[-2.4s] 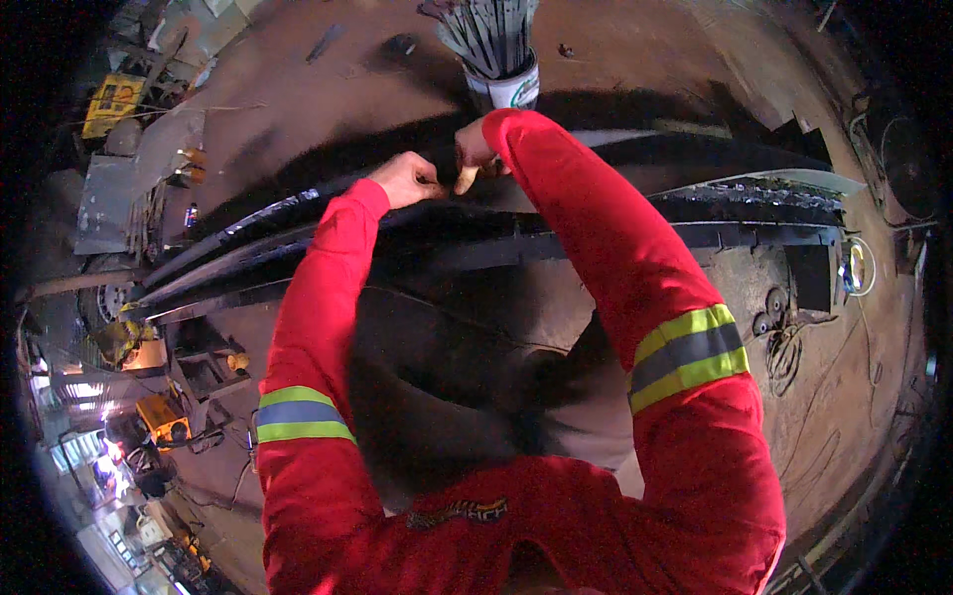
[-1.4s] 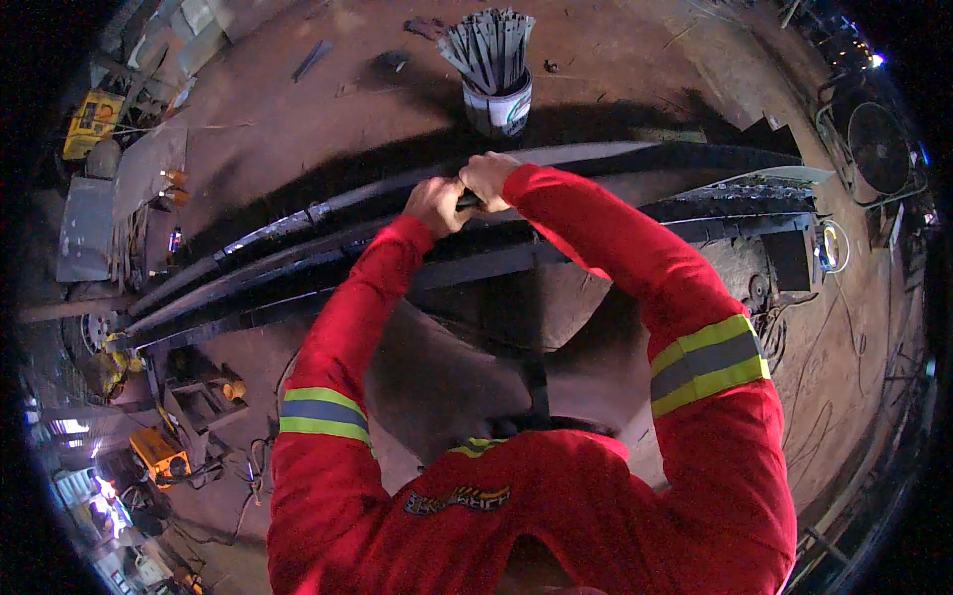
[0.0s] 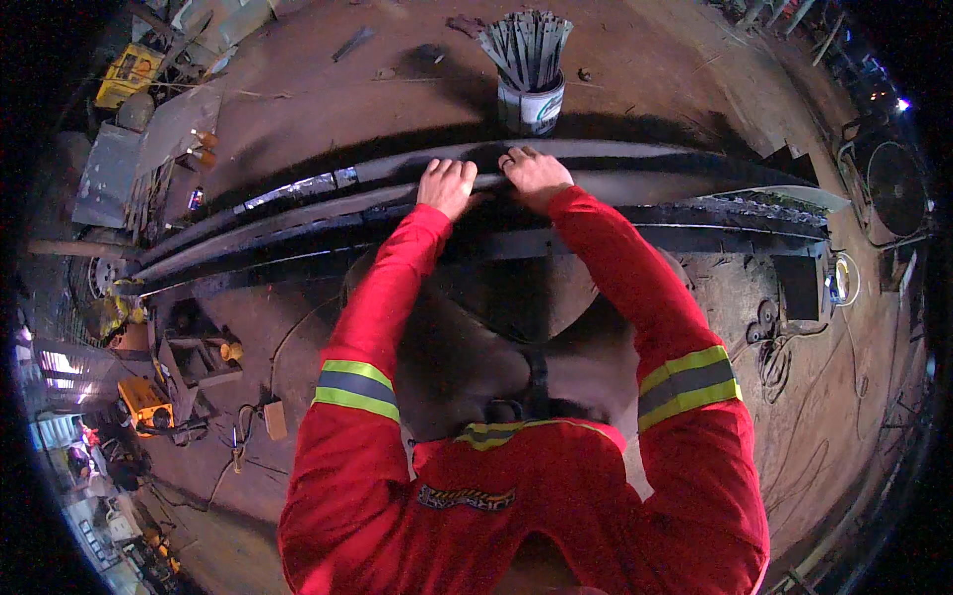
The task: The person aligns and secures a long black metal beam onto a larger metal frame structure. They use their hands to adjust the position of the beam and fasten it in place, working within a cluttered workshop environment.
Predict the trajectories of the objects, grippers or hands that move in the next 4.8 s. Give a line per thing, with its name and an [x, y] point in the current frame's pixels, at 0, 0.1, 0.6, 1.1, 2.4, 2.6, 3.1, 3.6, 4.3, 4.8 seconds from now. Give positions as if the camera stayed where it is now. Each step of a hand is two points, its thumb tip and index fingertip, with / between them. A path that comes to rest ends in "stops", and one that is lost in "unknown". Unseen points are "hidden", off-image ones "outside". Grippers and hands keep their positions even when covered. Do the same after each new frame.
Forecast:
long black metal beam: [488, 189] [491, 191] [512, 185] [521, 192] [522, 193] [521, 187] [551, 189] stops
left hand: [478, 189]/[467, 173] [477, 196]/[461, 176] [504, 176]/[493, 176] [515, 183]/[509, 175] [509, 189]/[513, 161] [505, 186]/[509, 162] [548, 180]/[519, 174] [537, 182]/[529, 174] [547, 183]/[542, 167] [533, 187]/[539, 161]
right hand: [516, 175]/[506, 160] [528, 183]/[519, 162] [532, 175]/[552, 170] [532, 186]/[546, 169] [535, 177]/[530, 169] [530, 175]/[528, 161] [568, 182]/[574, 172] [563, 188]/[566, 172] [557, 185]/[555, 165] [559, 186]/[554, 174]

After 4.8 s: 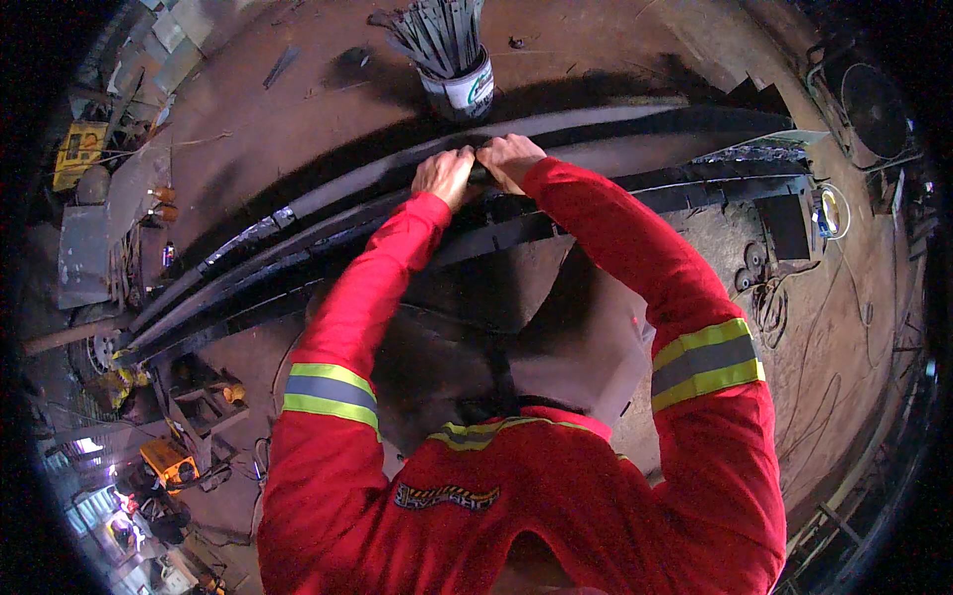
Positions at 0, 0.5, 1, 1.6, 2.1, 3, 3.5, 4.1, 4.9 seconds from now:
long black metal beam: [479, 180] [491, 171] [508, 173] [501, 178] [500, 174] [523, 166] [524, 167] [512, 166] [516, 162]
left hand: [466, 179]/[467, 150] [484, 171]/[465, 170] [500, 165]/[468, 166] [493, 184]/[491, 157] [500, 171]/[491, 157] [518, 156]/[505, 157] [525, 168]/[508, 145] [499, 177]/[486, 162] [490, 169]/[470, 164]
right hand: [494, 171]/[487, 159] [515, 161]/[526, 147] [517, 163]/[530, 152] [516, 167]/[508, 146] [510, 159]/[505, 150] [542, 152]/[555, 143] [540, 158]/[531, 143] [535, 151]/[526, 144] [551, 152]/[556, 141]

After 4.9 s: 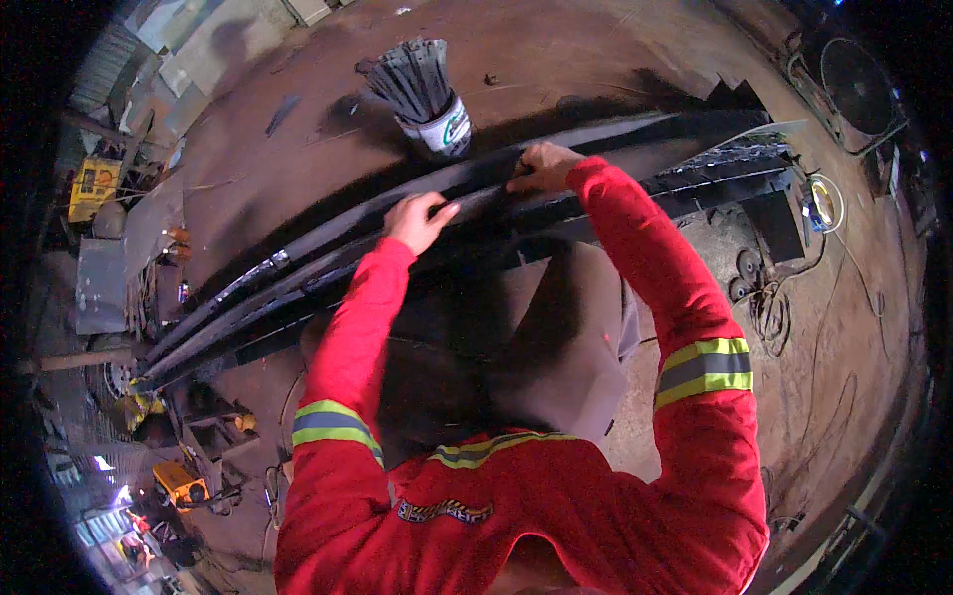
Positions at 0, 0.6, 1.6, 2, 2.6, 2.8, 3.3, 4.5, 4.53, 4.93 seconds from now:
long black metal beam: [479, 201] [516, 194] [524, 196] [517, 187] [517, 189] [518, 191] [513, 190] [420, 223] stops
left hand: [455, 210]/[438, 207] [510, 186]/[491, 191] [520, 192]/[503, 183] [517, 193]/[506, 178] [506, 198]/[499, 182] [498, 194]/[497, 179] [499, 197]/[493, 180] [384, 247]/[355, 236] [385, 247]/[356, 236] [404, 239]/[372, 230]
right hand: [511, 187]/[517, 176] [528, 186]/[543, 172] [535, 192]/[526, 167] [534, 181]/[531, 167] [528, 174]/[529, 174] [528, 185]/[520, 166] [531, 193]/[521, 160] [473, 212]/[474, 179] [473, 212]/[474, 180] [490, 204]/[480, 178]

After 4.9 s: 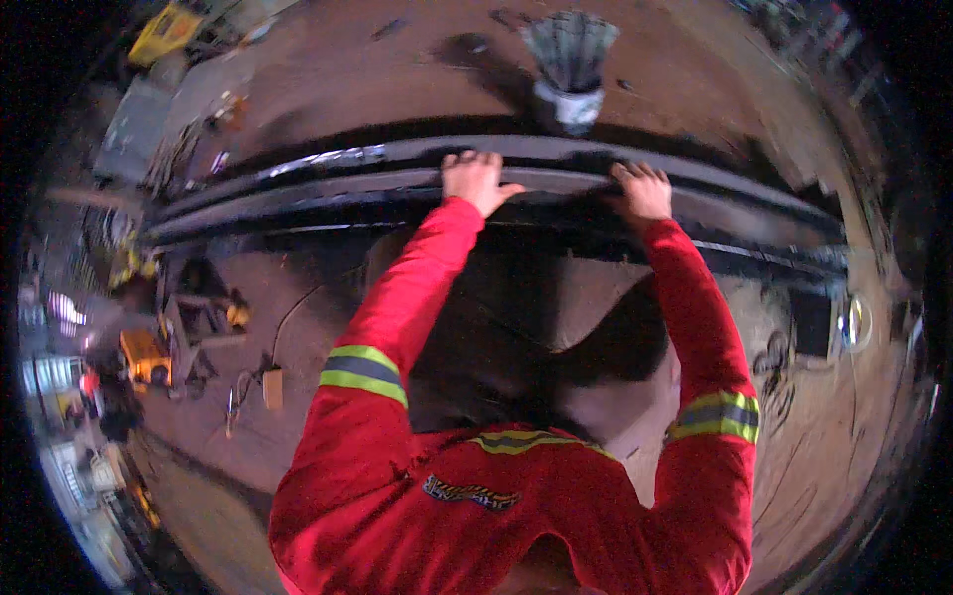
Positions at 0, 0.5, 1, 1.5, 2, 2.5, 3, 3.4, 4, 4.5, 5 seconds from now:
long black metal beam: [548, 181] [550, 183] [591, 189] [616, 195] [621, 194] [655, 184] [620, 203] [620, 211] [653, 197] [655, 196] [674, 198]
left hand: [519, 189]/[489, 167] [523, 190]/[493, 166] [567, 194]/[552, 175] [618, 172]/[605, 178] [637, 184]/[628, 179] [689, 183]/[671, 183] [614, 219]/[613, 204] [598, 222]/[597, 209] [678, 204]/[667, 193] [675, 205]/[669, 191] [662, 199]/[659, 196]
right hand: [612, 195]/[614, 168] [612, 197]/[620, 170] [610, 199]/[627, 173] [622, 205]/[655, 204] [631, 162]/[650, 191] [638, 141]/[662, 198] [651, 169]/[658, 215] [656, 201]/[667, 222] [655, 195]/[650, 210] [648, 184]/[642, 199] [693, 198]/[691, 191]

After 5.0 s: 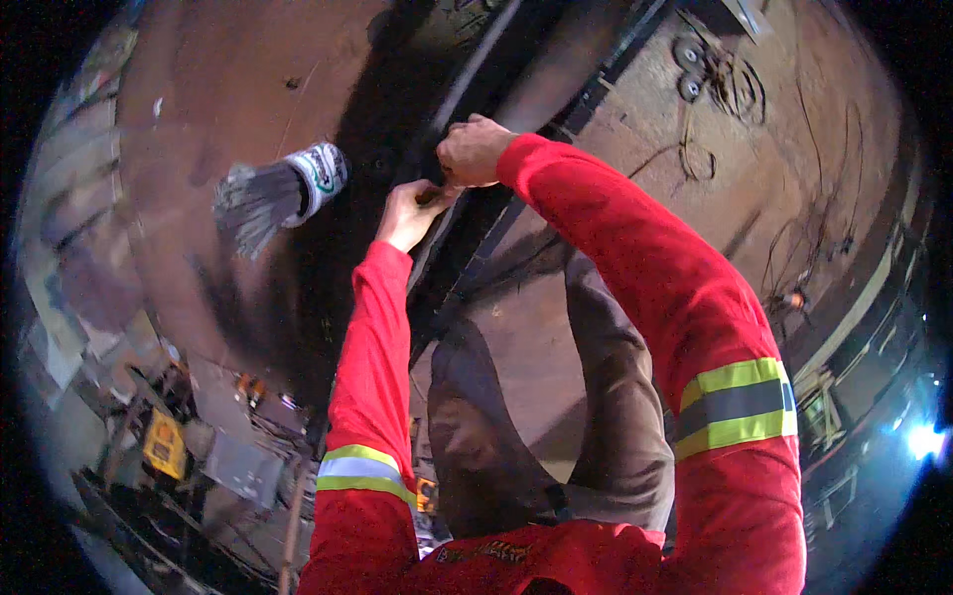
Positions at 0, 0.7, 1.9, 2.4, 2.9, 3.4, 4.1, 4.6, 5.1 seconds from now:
long black metal beam: [451, 193] [465, 202] [473, 185] [461, 193] [466, 181] [478, 164] [484, 161] [473, 162] [468, 157]
left hand: [447, 203]/[442, 191] [470, 205]/[457, 198] [472, 194]/[457, 193] [466, 202]/[440, 197] [457, 209]/[446, 191] [466, 170]/[448, 164] [470, 166]/[455, 166] [473, 168]/[453, 168] [475, 156]/[446, 159]
right hand: [460, 189]/[451, 166] [481, 188]/[476, 187] [474, 171]/[470, 167] [472, 179]/[461, 172] [518, 142]/[463, 136] [476, 155]/[472, 121] [492, 157]/[466, 145] [485, 152]/[457, 142] [477, 142]/[458, 136]

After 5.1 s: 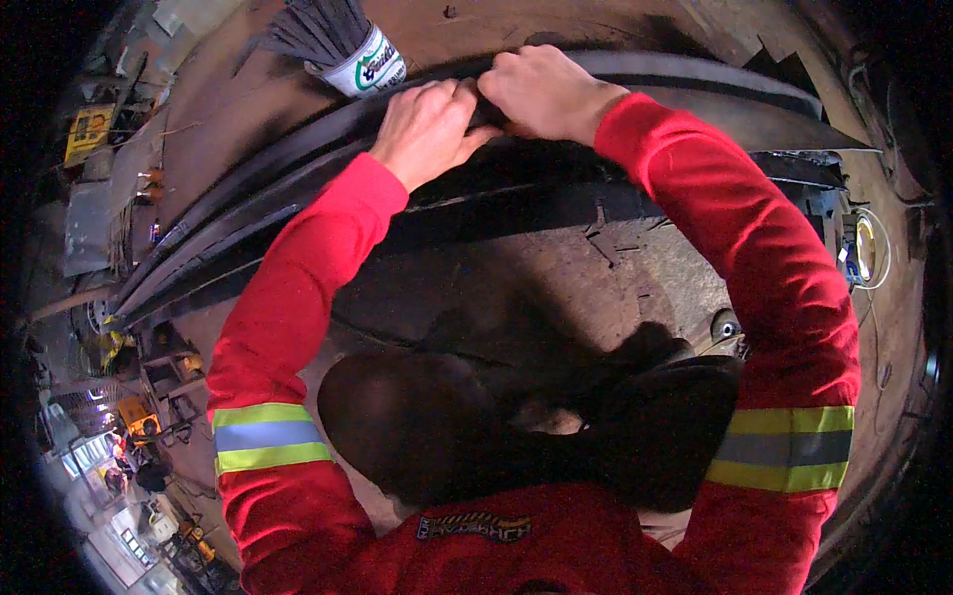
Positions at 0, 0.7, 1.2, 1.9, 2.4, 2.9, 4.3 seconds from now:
long black metal beam: [485, 122] [428, 132] [448, 129] [520, 124] [521, 124] [520, 122] [565, 121]
left hand: [492, 130]/[466, 97] [346, 174]/[301, 165] [404, 157]/[363, 135] [509, 105]/[476, 106] [524, 127]/[506, 98] [520, 124]/[503, 104] [564, 117]/[560, 94]
right hand: [510, 119]/[502, 90] [512, 118]/[504, 88] [511, 121]/[507, 90] [539, 108]/[550, 84] [548, 116]/[522, 85] [538, 117]/[532, 93] [578, 108]/[576, 76]

